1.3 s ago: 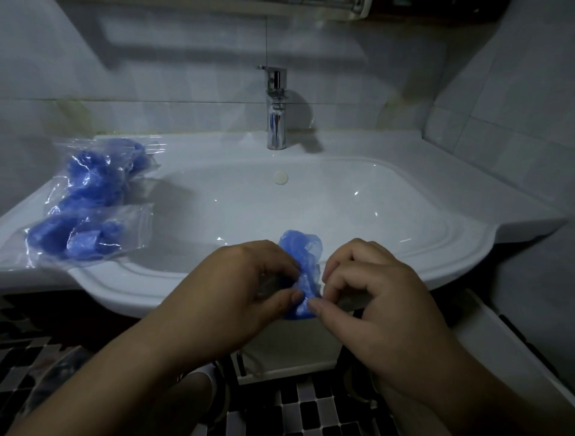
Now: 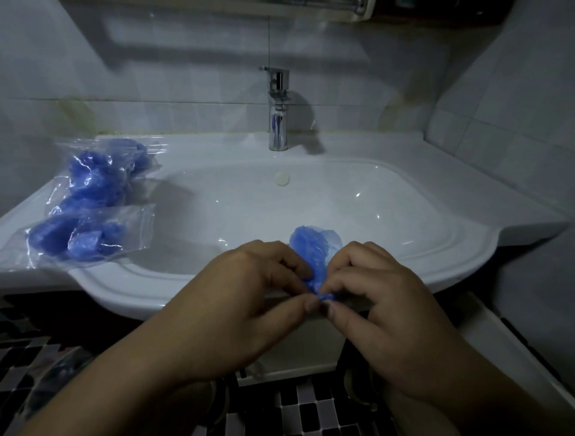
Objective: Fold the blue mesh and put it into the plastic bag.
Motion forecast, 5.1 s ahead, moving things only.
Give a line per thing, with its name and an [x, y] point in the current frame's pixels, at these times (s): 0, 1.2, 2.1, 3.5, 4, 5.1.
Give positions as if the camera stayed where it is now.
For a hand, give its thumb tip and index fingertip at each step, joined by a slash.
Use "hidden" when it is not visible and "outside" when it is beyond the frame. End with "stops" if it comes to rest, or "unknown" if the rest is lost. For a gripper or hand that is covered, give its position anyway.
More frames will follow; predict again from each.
blue mesh: [314, 261] [302, 275] [309, 273] [324, 281] [319, 284] [252, 214]
clear zip bag with blue meshes: [83, 236] [83, 236] [83, 236] [83, 236] [83, 236] [150, 216]
left hand: [322, 297]/[318, 306] [313, 289]/[313, 243] [309, 268]/[305, 262] [322, 269]/[305, 285] [342, 293]/[324, 283] [200, 239]/[195, 206]
right hand: [321, 300]/[319, 304] [312, 281]/[291, 246] [319, 273]/[323, 272] [329, 265]/[335, 288] [320, 296]/[314, 279] [259, 219]/[265, 202]

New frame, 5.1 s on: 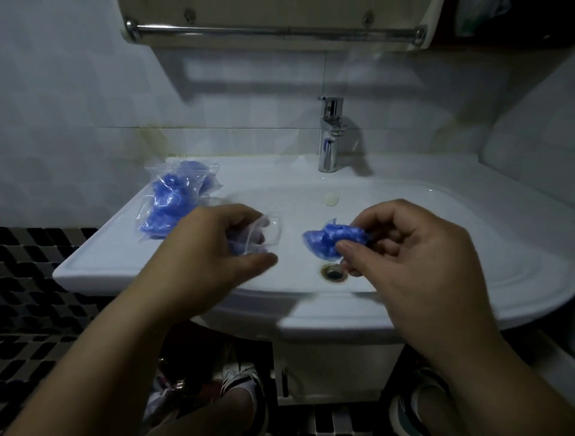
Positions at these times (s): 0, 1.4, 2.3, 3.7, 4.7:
blue mesh: [332, 240] [393, 271] [382, 288] [359, 273] hidden
clear zip bag with blue meshes: [244, 238] [392, 311] [378, 309] [356, 296] [167, 220]
left hand: [275, 258]/[270, 227] [355, 248]/[361, 245] [341, 238]/[348, 246] [311, 224]/[320, 234] [190, 226]/[167, 201]
right hand: [337, 244]/[347, 230] [404, 248]/[406, 248] [403, 257]/[400, 239] [398, 251]/[395, 263] [310, 235]/[300, 218]

